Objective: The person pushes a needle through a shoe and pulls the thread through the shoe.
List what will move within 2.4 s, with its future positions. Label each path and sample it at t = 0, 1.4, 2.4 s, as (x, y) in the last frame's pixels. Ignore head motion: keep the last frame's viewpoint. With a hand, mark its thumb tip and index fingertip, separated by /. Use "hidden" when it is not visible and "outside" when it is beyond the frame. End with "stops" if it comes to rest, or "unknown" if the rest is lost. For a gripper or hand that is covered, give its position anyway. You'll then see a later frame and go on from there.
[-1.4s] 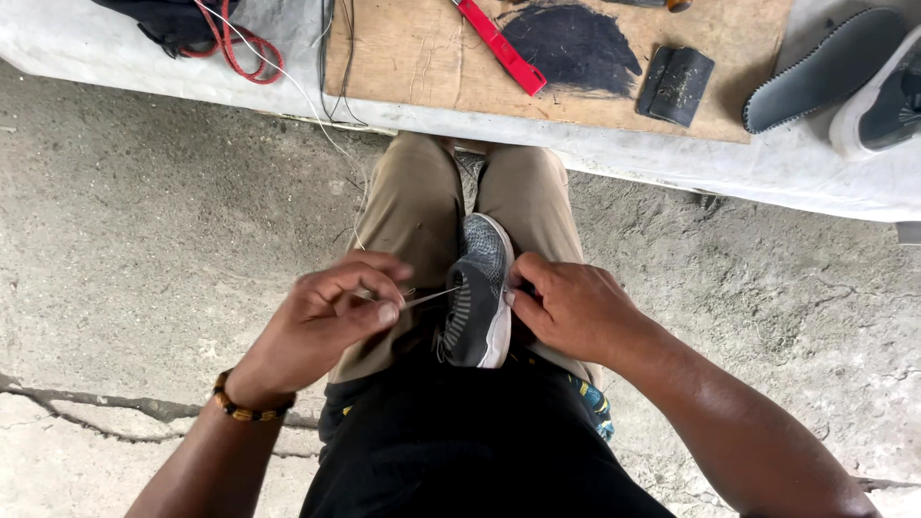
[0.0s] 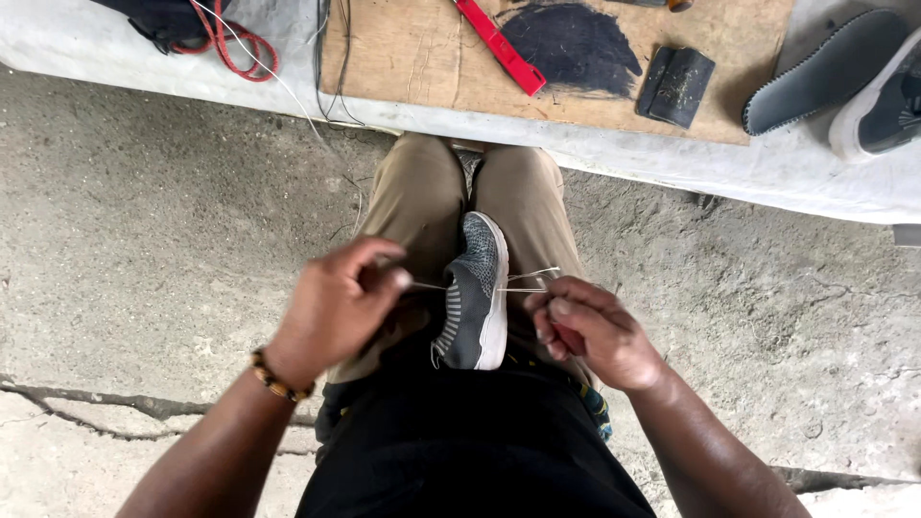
white thread: (511, 288) (370, 258) (439, 272)
left hand: (408, 282)/(405, 257) (463, 323)/(455, 279) (422, 261)/(388, 278)
right hand: (555, 303)/(527, 301) (516, 290)/(519, 280) (485, 303)/(515, 314)

